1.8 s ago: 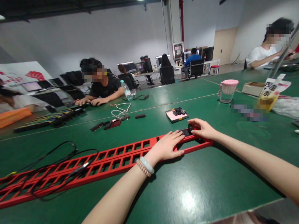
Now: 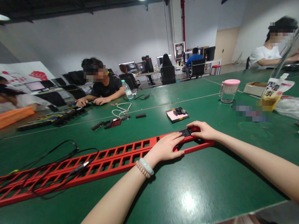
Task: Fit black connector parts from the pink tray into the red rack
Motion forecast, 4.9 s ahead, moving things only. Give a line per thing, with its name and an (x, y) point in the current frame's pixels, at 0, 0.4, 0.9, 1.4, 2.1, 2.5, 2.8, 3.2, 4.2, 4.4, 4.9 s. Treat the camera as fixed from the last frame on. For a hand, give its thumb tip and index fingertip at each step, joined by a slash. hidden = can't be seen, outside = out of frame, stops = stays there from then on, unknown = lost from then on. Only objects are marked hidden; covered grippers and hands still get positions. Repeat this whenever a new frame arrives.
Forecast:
black connector part: hidden hidden hidden hidden hidden hidden hidden hidden hidden (179, 114) (178, 140)
right hand: (193, 134)/(187, 127) (193, 135)/(189, 131) (193, 135)/(190, 133) (193, 135)/(190, 134) (191, 133)/(190, 135) (191, 134)/(189, 135) (187, 129)/(184, 127) (175, 113)/(174, 113) unknown

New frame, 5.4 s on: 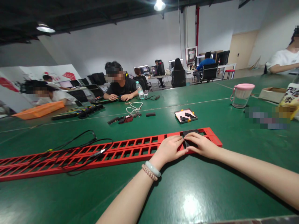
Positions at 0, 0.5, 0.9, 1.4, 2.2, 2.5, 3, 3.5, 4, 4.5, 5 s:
left hand: (189, 151)/(187, 140) (187, 152)/(187, 143) (188, 152)/(189, 145) (187, 152)/(189, 146) (187, 152)/(188, 147) (187, 152)/(188, 146) (187, 151)/(188, 146) (188, 151)/(188, 142) stops
right hand: (189, 148)/(183, 140) (189, 149)/(184, 141) (190, 148)/(186, 142) (190, 148)/(186, 142) (190, 148)/(186, 145) (190, 148)/(187, 146) (190, 149)/(186, 145) (190, 152)/(185, 144) (191, 156)/(185, 142) (190, 153)/(185, 145) (185, 116)/(183, 114)

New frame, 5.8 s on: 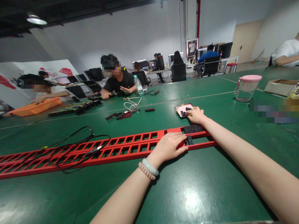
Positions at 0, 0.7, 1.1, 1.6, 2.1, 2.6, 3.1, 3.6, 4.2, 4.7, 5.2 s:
black connector part: (188, 114) (192, 112) (198, 125) (198, 128) (196, 135) (195, 137) stops
left hand: (188, 149)/(189, 139) (188, 149)/(189, 139) (189, 148)/(190, 139) (189, 150)/(194, 141) stops
right hand: (188, 116)/(185, 115) (190, 108)/(191, 108) (198, 124)/(194, 121) (197, 135)/(194, 123) (196, 142)/(194, 131) (196, 144)/(192, 133) (196, 145)/(191, 134) stops

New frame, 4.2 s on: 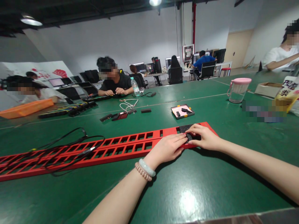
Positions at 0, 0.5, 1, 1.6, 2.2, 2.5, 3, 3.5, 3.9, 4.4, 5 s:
black connector part: (178, 114) (178, 114) (178, 114) (178, 114) (178, 114) (178, 114) (178, 114) (178, 114) (178, 114) (176, 115) (187, 125)
right hand: (190, 143)/(185, 134) (190, 142)/(185, 135) (190, 142)/(185, 135) (190, 141)/(185, 135) (189, 142)/(183, 136) (189, 143)/(183, 136) (189, 149)/(184, 139) (188, 141)/(182, 135) (180, 114)/(176, 109) (177, 116)/(175, 116) (188, 129)/(185, 124)

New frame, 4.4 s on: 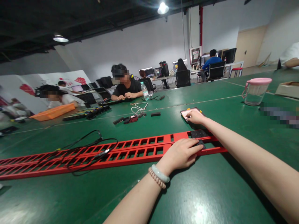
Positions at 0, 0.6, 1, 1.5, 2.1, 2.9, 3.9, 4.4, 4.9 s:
black connector part: (187, 118) (202, 130) (209, 137) (208, 139) (208, 140) (207, 140) stops
right hand: (187, 119)/(186, 119) (201, 133)/(198, 127) (209, 144)/(201, 133) (207, 146)/(200, 135) (206, 146)/(201, 137) (206, 146)/(199, 138) (205, 146)/(199, 141) stops

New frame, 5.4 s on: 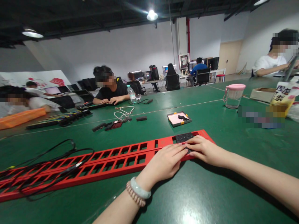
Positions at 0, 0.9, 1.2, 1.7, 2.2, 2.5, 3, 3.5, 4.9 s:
black connector part: (186, 119) (186, 119) (186, 119) (185, 118) (193, 131) (199, 135) (199, 132) (200, 139) (199, 146)
right hand: (190, 155)/(183, 149) (184, 121)/(183, 120) (182, 123)/(183, 122) (184, 120)/(183, 119) (195, 133)/(198, 131) (200, 131)/(197, 133) (202, 134)/(198, 127) (200, 147)/(198, 135) (202, 150)/(195, 141)

